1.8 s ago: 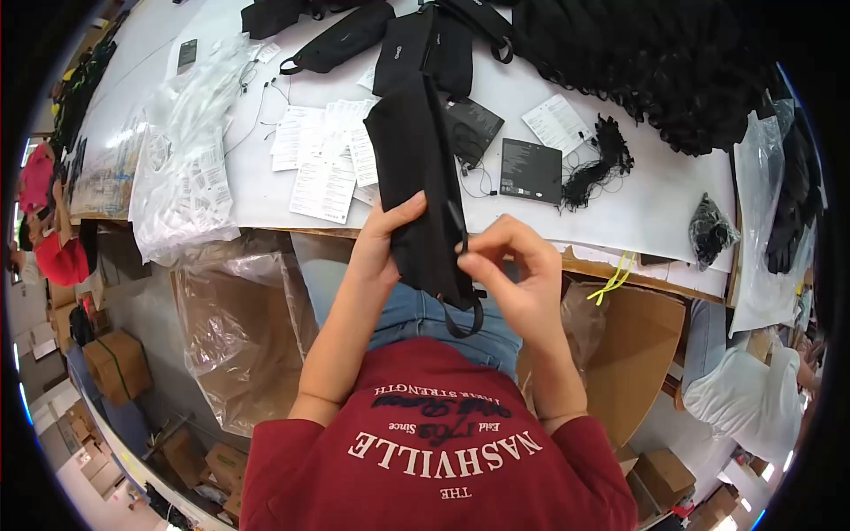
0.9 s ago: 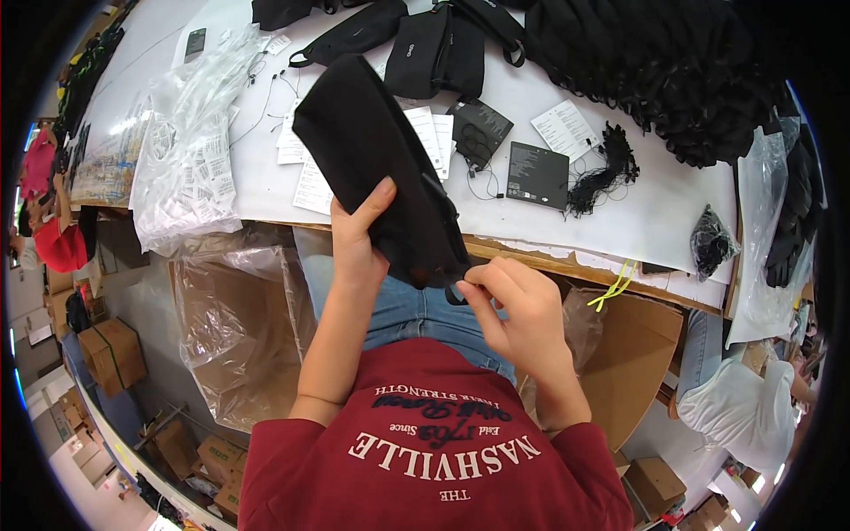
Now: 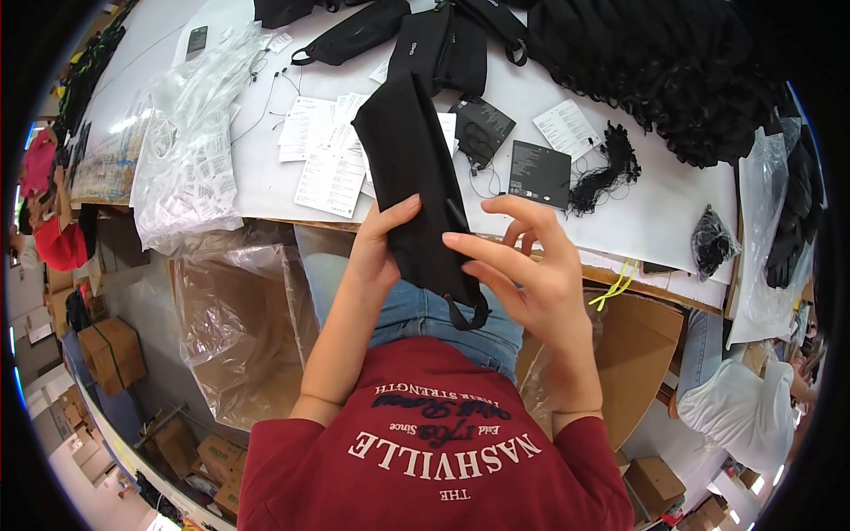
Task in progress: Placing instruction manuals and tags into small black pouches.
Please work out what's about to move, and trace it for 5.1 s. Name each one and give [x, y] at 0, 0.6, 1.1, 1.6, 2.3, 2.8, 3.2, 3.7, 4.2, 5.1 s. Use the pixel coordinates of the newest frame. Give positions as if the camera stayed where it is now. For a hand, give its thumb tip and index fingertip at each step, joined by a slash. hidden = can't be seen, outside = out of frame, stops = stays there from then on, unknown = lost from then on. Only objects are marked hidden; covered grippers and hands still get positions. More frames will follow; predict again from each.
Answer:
black zip pouch: [414, 186] [419, 189] [438, 209] [415, 190] [459, 219] [702, 130] hidden [659, 189] [653, 196] [653, 196]
folded black-and-white paper tag: hidden hidden hidden hidden [403, 142] [403, 142] [403, 142] [403, 142] [403, 142] [383, 142]
left hand: [407, 199]/[425, 177] [417, 191]/[427, 171] [436, 222]/[442, 191] [411, 193]/[423, 178] [385, 224]/[351, 144] [357, 200]/[377, 190] [384, 238]/[399, 237] [409, 244]/[424, 243] [320, 154]/[325, 149] [385, 147]/[352, 106]
right hand: [477, 265]/[463, 233] [476, 280]/[474, 272] [482, 259]/[485, 248] [471, 295]/[471, 284] [504, 273]/[502, 206] [729, 210]/[743, 168] [808, 227]/[816, 228] [646, 222]/[653, 214] [539, 218]/[541, 207] [577, 209]/[585, 202]

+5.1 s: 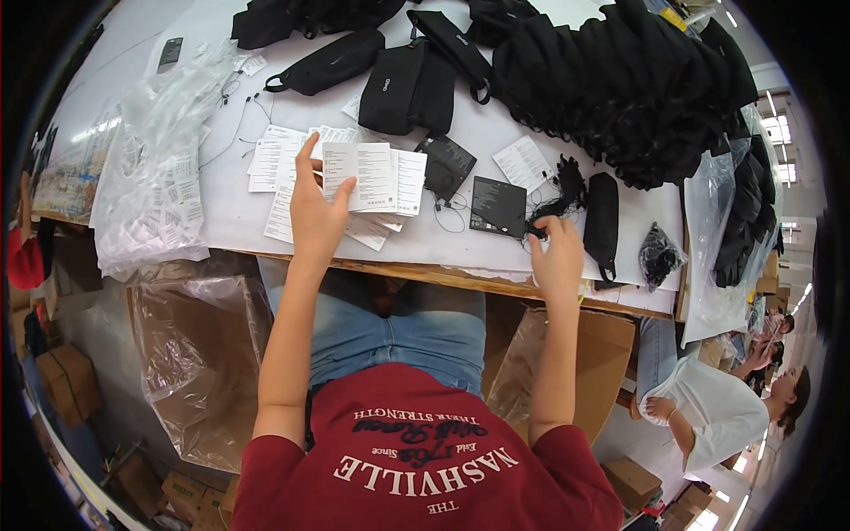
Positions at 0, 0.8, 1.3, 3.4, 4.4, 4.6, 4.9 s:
black zip pouch: [332, 61] [332, 61] [332, 61] [332, 61] [350, 67] [333, 92] [352, 55]
folded black-and-white paper tag: [356, 177] [393, 230] [410, 254] [424, 298] [450, 264] [434, 252] [434, 267]
black tag string: hidden [486, 235] [446, 254] [440, 270] [460, 273] [442, 260] [442, 275]
left hand: [355, 181]/[326, 138] [395, 243]/[392, 205] [430, 260]/[420, 241] [434, 270]/[431, 278] [336, 100]/[319, 94] [368, 113]/[366, 111] [357, 88]/[358, 63]
right hand: [532, 237]/[539, 231] [491, 225]/[495, 229] [456, 260]/[462, 238] [446, 279]/[450, 274] [463, 274]/[459, 279] [444, 262]/[441, 263] [446, 276]/[441, 278]

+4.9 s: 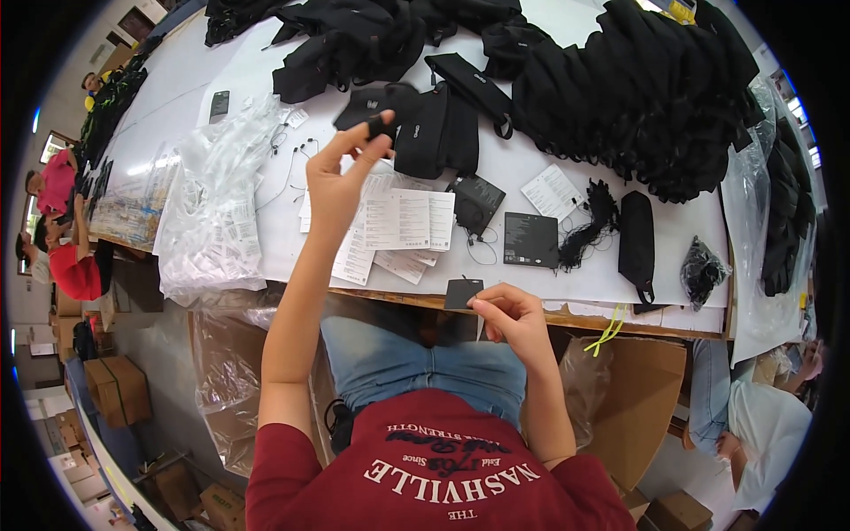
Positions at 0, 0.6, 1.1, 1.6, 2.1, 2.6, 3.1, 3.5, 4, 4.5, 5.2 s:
black zip pouch: [376, 109] [498, 215] [490, 219] [507, 221] [497, 232] stops
folded black-and-white paper tag: [465, 296] [530, 296] [517, 284] [528, 293] [515, 311] [503, 318] [480, 328] stops
black tag string: [473, 304] [522, 279] [508, 291] [518, 282] [514, 292] [506, 300] hidden hidden hidden hidden hidden
left hand: [380, 140]/[379, 118] [509, 273]/[531, 253] [498, 283]/[500, 271] [490, 278]/[489, 276] [505, 300]/[499, 299] [501, 303]/[494, 292] [501, 342]/[511, 319] [460, 420]/[506, 434] [552, 361]/[665, 348] [402, 244]/[550, 274] [373, 182]/[491, 221]
right hand: [476, 304]/[472, 306] [523, 286]/[525, 279] [510, 292]/[513, 284] [544, 287]/[548, 281] [521, 288]/[521, 294] [510, 299]/[515, 304] unknown

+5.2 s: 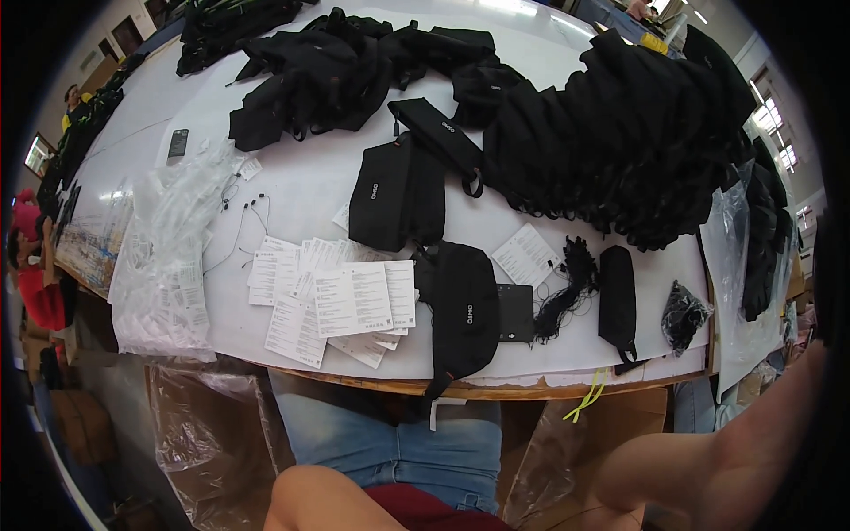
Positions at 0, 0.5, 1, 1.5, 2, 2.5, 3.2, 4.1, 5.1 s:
black zip pouch: [465, 311] [465, 311] [465, 311] [465, 311] [465, 311] [465, 311] [459, 307] [466, 353] [425, 393]
folded black-and-white paper tag: [449, 413] [449, 413] [449, 413] [449, 413] [449, 413] [449, 413] [449, 413] [459, 425] [572, 403]
left hand: [241, 478]/[471, 516] [250, 391]/[393, 441] [191, 439]/[240, 461] unknown

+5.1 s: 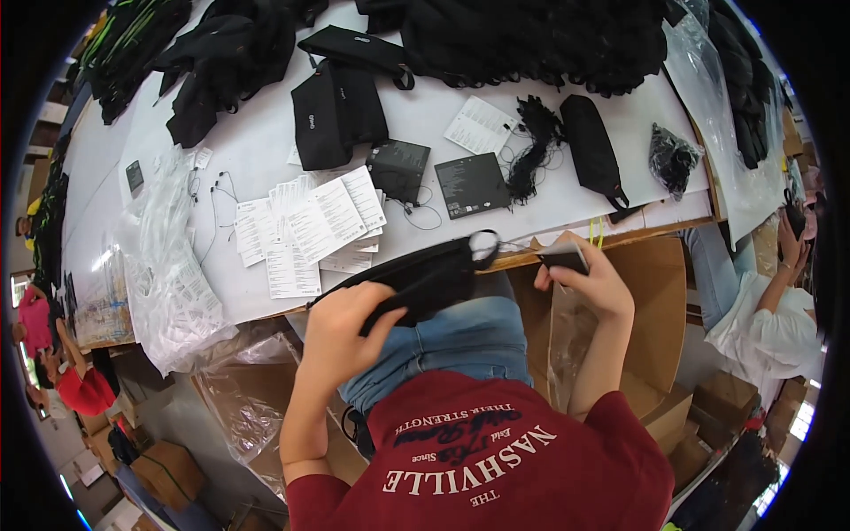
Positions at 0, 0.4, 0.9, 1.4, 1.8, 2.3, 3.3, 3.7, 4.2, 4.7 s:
black zip pouch: [412, 283] [417, 312] [443, 339] [440, 324] [447, 338] [438, 332] [379, 246] [377, 256] [416, 290] [352, 270]
folded black-and-white paper tag: [563, 258] [542, 206] [488, 235] hidden hidden hidden [414, 260] hidden hidden hidden
left hand: [397, 311]/[387, 300] [400, 342]/[394, 318] [423, 370]/[418, 353] [438, 356]/[435, 343] [433, 322]/[429, 312] [291, 178]/[272, 162] [372, 274]/[339, 230] [371, 268]/[367, 238] [417, 285]/[414, 260] [335, 259]/[343, 243]
right hand: [551, 275]/[546, 249] [538, 205]/[534, 209] [491, 228]/[475, 250] [452, 332]/[471, 322] [465, 355]/[474, 338] [468, 349]/[477, 333] [433, 290]/[442, 272] [452, 259]/[437, 267] [450, 243]/[451, 232] [424, 336]/[424, 324]

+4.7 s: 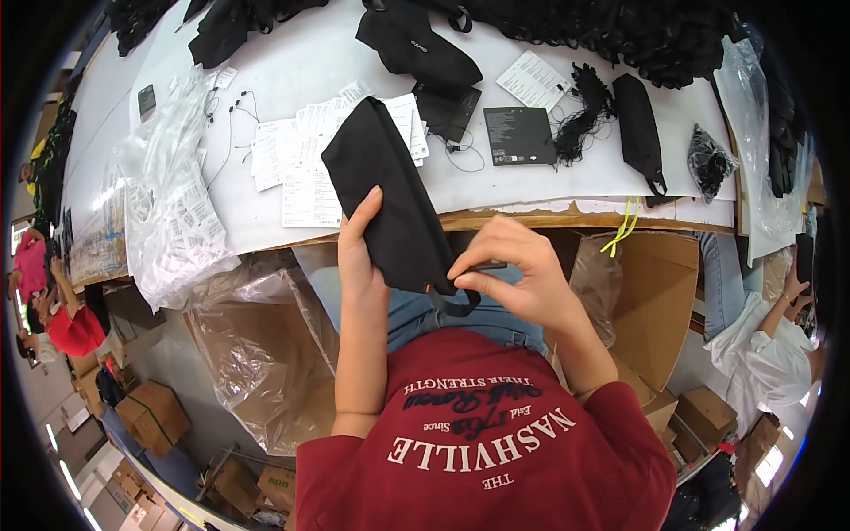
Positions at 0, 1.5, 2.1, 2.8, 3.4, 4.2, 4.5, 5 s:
black zip pouch: [389, 199] [647, 131] [640, 125] stops
folded black-and-white paper tag: [373, 138] [373, 138] [373, 138] [369, 140] [401, 183] [423, 205] [431, 202] [448, 252]
black tag string: hidden hidden hidden [564, 126] [567, 190] [463, 190] [463, 192] [475, 235]
left hand: [367, 188]/[378, 173] [424, 226]/[440, 217] [364, 164]/[318, 141] [379, 154]/[336, 127] [377, 189]/[369, 176] [444, 210]/[445, 188] [443, 213]/[447, 188] [435, 221]/[458, 239]
right hand: [461, 283]/[463, 270] [664, 184]/[671, 159] [553, 145]/[554, 138] [571, 126]/[576, 125] [585, 141]/[586, 141] [468, 200]/[474, 188] [468, 200]/[474, 186] [477, 243]/[481, 232]

